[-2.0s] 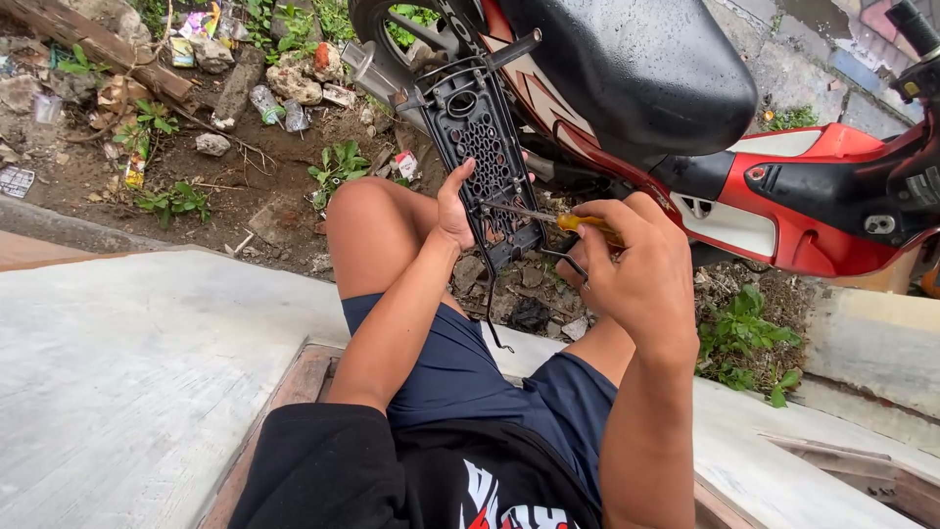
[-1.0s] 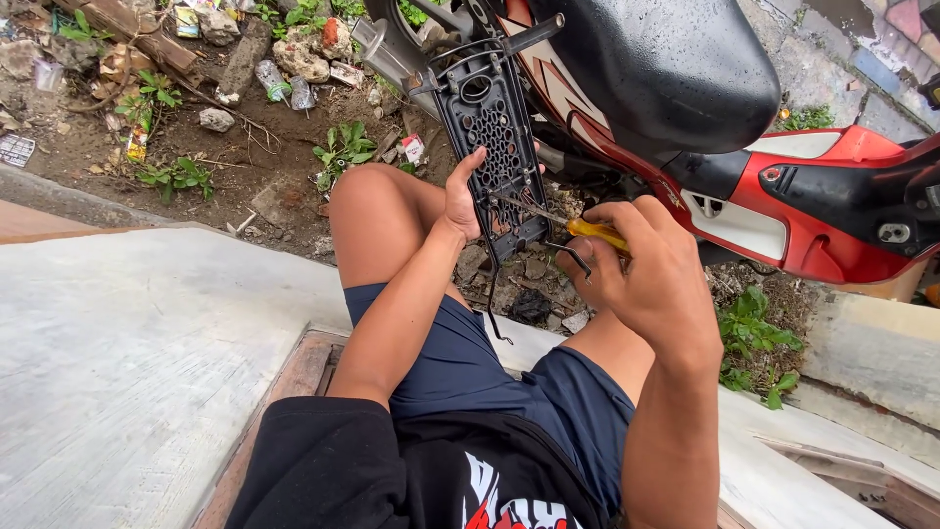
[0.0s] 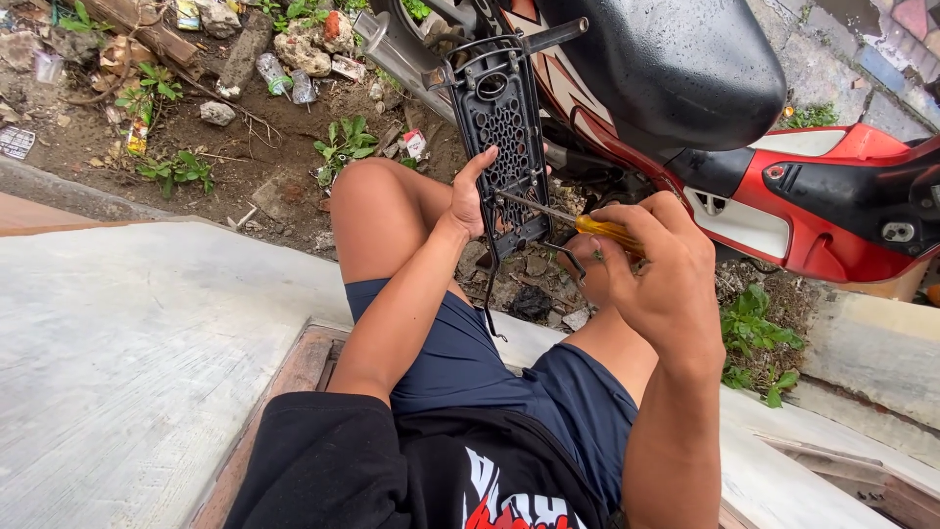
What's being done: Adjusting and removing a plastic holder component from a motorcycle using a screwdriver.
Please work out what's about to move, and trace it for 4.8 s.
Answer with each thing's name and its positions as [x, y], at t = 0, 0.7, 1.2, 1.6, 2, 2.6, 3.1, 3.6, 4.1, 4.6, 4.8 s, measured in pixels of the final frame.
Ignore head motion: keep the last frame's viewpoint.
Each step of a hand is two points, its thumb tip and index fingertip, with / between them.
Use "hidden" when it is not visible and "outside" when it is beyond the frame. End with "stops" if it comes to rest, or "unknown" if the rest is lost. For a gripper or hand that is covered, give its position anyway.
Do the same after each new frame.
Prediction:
black perforated plastic rack with metal brackets: [501, 143] [499, 143] [497, 145] [501, 150] [501, 150] [503, 151] [504, 150] [505, 150] [506, 151] [515, 152] [519, 150]
yellow-handled screwdriver: [576, 222] [579, 215] [591, 204] [595, 202] [603, 210] [603, 217] [603, 218] [605, 215] [605, 217] [612, 228] [653, 232]
left hand: [496, 151]/[521, 146] [493, 148]/[524, 146] [477, 152]/[489, 147] [498, 152]/[503, 148] [505, 153]/[507, 147] [510, 154]/[508, 143] [512, 151]/[508, 143] [516, 152]/[506, 142] [513, 153]/[511, 144] [517, 153]/[490, 149] [507, 158]/[515, 148]
right hand: [602, 235]/[594, 216] [604, 206]/[607, 188] [623, 210]/[620, 201] [616, 189]/[635, 176] [632, 213]/[643, 197] [634, 216]/[639, 204] [622, 235]/[633, 207] [622, 227]/[628, 211] [632, 218]/[635, 202] [632, 241]/[629, 225] [677, 247]/[674, 232]

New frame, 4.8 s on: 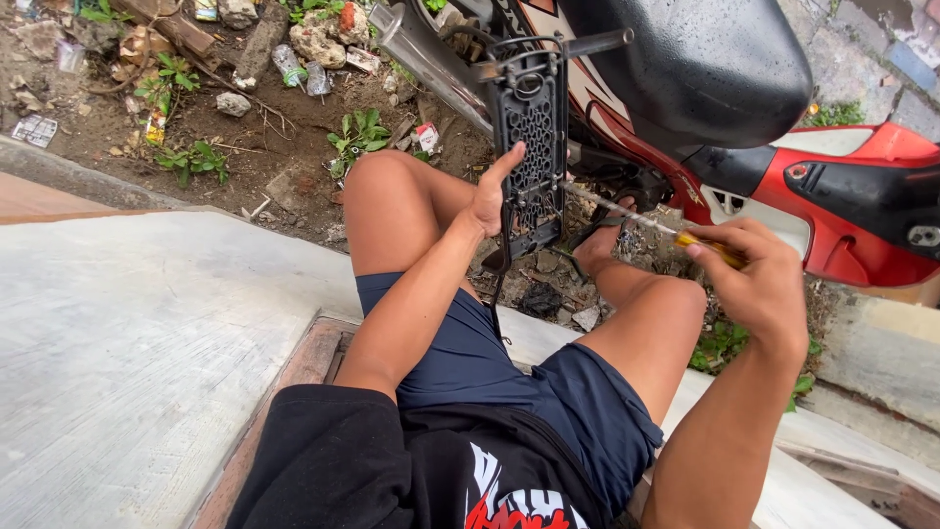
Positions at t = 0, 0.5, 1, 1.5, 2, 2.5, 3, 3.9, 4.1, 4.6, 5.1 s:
black perforated plastic rack with metal brackets: [532, 144] [529, 143] [532, 143] [531, 141] [528, 141] [528, 137] [528, 141] [525, 140] [526, 134] [535, 134] [559, 145]
yellow-handled screwdriver: [667, 231] [657, 256] [650, 257] [635, 238] [637, 229] [620, 230] [630, 220] [626, 218] [636, 207] [639, 244] [656, 264]
left hand: [519, 151]/[528, 142] [515, 135]/[562, 136] [521, 135]/[558, 137] [521, 139]/[546, 142] [510, 148]/[550, 144] [516, 147]/[574, 149] [502, 140]/[556, 133] [502, 136]/[554, 133] [506, 129]/[555, 126] [511, 129]/[565, 130] [528, 140]/[590, 146]
right hand: [692, 246]/[689, 230] [681, 273]/[682, 263] [670, 271]/[671, 261] [644, 254]/[652, 236] [654, 239]/[647, 232] [619, 251]/[621, 237] [678, 213]/[681, 211] [662, 222]/[660, 212] [672, 210]/[688, 194] [690, 269]/[689, 271] [706, 290]/[707, 289]

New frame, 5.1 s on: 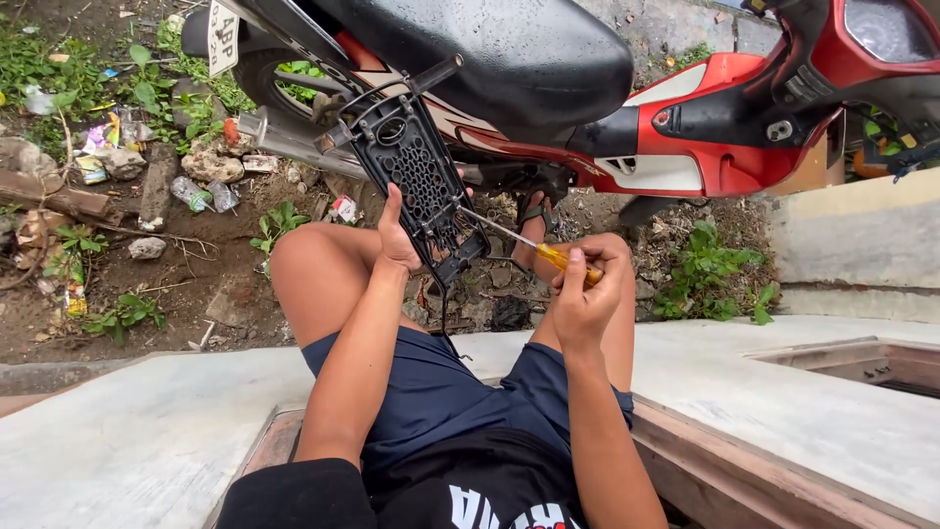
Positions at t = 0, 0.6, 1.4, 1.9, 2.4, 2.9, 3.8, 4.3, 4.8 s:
black perforated plastic rack with metal brackets: [420, 179] [420, 157] [355, 117] outside [299, 3] [337, 46] outside outside outside
yellow-handled screwdriver: [535, 247] [551, 203] [512, 84] outside outside outside outside outside outside
left hand: [390, 186]/[449, 170] [393, 170]/[451, 146] [288, 150]/[343, 54] outside [252, 75]/[290, 40] [312, 85]/[349, 8] [406, 10]/outside outside [679, 16]/outside
right hand: [581, 251]/[583, 251] [596, 195]/[595, 193] [550, 75]/[563, 57] outside outside outside unknown

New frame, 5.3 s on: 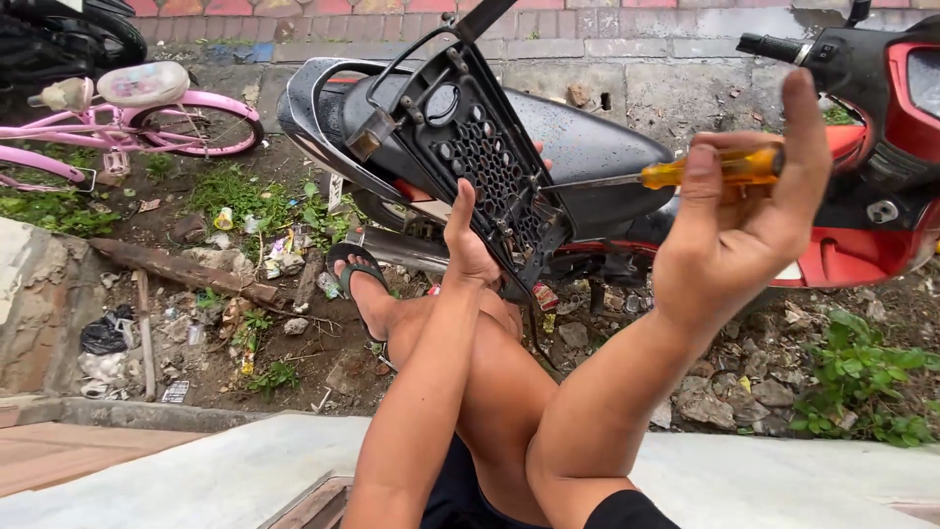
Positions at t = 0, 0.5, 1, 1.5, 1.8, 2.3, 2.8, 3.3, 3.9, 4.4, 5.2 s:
black perforated plastic rack with metal brackets: [482, 162] [479, 163] [507, 149] [503, 149] [502, 149] [495, 150] [501, 151] [497, 151] [494, 151] stops
yellow-handled screwdriver: [646, 176] [647, 184] [706, 180] [697, 174] [691, 171] [658, 165] [678, 173] [658, 161] stops
left hand: [468, 180]/[527, 145] [449, 174]/[523, 144] [473, 154]/[551, 131] [471, 155]/[547, 134] [473, 155]/[548, 133] [472, 155]/[532, 132] [482, 155]/[544, 138] [482, 154]/[539, 142] [478, 153]/[537, 143] [473, 154]/[533, 143] [469, 154]/[530, 140]
right hand: [712, 140]/[798, 93] [735, 153]/[785, 121] [825, 179]/[862, 154] [811, 172]/[843, 146] [801, 166]/[831, 143] [758, 156]/[765, 140] [795, 160]/[816, 156] [774, 140]/[787, 116] [772, 133]/[788, 135] [767, 129]/[786, 120] [789, 147]/[802, 129]

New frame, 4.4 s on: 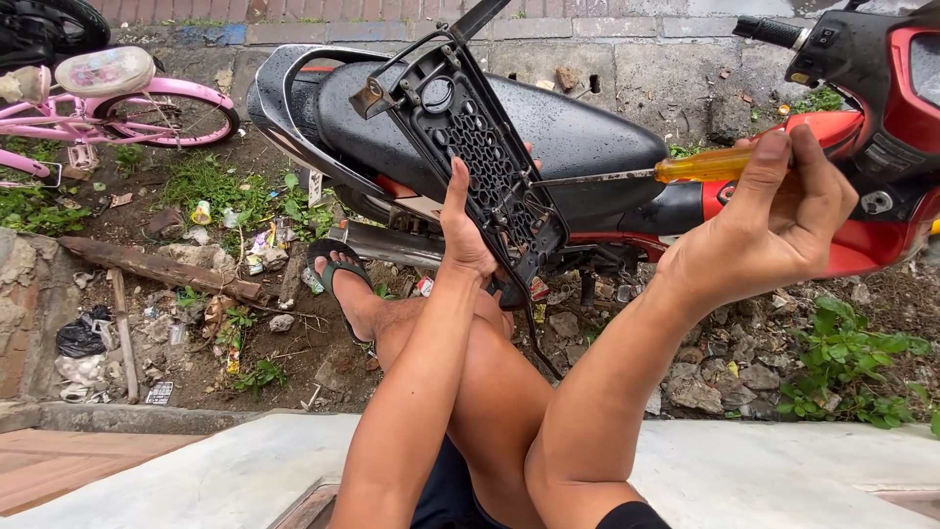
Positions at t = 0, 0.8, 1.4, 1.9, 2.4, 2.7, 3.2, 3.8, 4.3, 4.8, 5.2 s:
black perforated plastic rack with metal brackets: [479, 157] [475, 157] [471, 157] [473, 156] [471, 158] [474, 159] [480, 172] [488, 170] [483, 172] [501, 160] [519, 158]
yellow-handled screwdriver: [658, 172] [664, 173] [656, 168] [655, 166] [653, 168] [649, 173] [635, 165] [641, 165] [638, 162] [752, 165] [757, 176]
left hand: [458, 160]/[523, 145] [453, 161]/[520, 142] [450, 162]/[515, 143] [453, 162]/[514, 141] [454, 162]/[514, 143] [459, 159]/[516, 145] [469, 156]/[478, 150] [483, 151]/[488, 148] [478, 153]/[484, 148] [472, 152]/[541, 143] [475, 161]/[576, 140]
right hand: [784, 141]/[804, 130] [808, 162]/[823, 142] [796, 156]/[811, 132] [783, 147]/[815, 123] [778, 150]/[806, 121] [762, 135]/[792, 123] [710, 128]/[728, 123] [707, 142]/[724, 126] [710, 147]/[737, 119] [846, 148]/[882, 151] [879, 161]/outside

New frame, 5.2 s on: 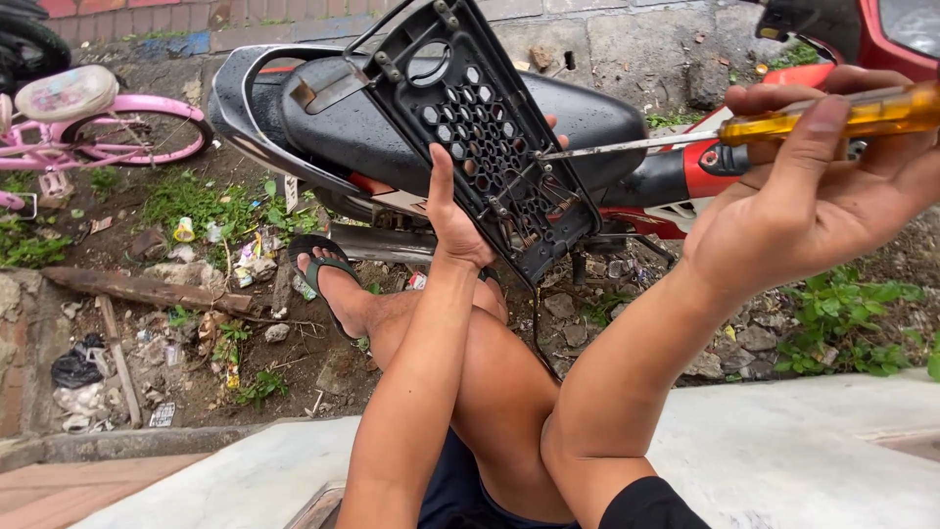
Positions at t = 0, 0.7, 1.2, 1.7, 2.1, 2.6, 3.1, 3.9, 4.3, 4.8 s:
black perforated plastic rack with metal brackets: [482, 140] [526, 140] [523, 142] [528, 140] [523, 143] [523, 143] [519, 141] [509, 141] stops
yellow-handled screwdriver: [720, 134] [767, 151] [754, 153] [719, 176] [716, 181] [701, 154] [691, 148] [696, 144] [691, 153] [682, 155]
left hand: [435, 147]/[539, 116] [484, 143]/[580, 115] [479, 146]/[574, 117] [492, 141]/[579, 124] [483, 144]/[579, 128] [481, 141]/[575, 129] [485, 141]/[574, 131] [479, 143]/[563, 132] stops
right hand: [841, 106]/[923, 84] [906, 120]/[937, 109] [885, 126]/outside [905, 176]/[864, 149] [917, 202]/[868, 163] [864, 136]/[881, 78] [829, 114]/[922, 73] [848, 111]/[917, 78] [831, 101]/[895, 83] [822, 88]/[877, 86]

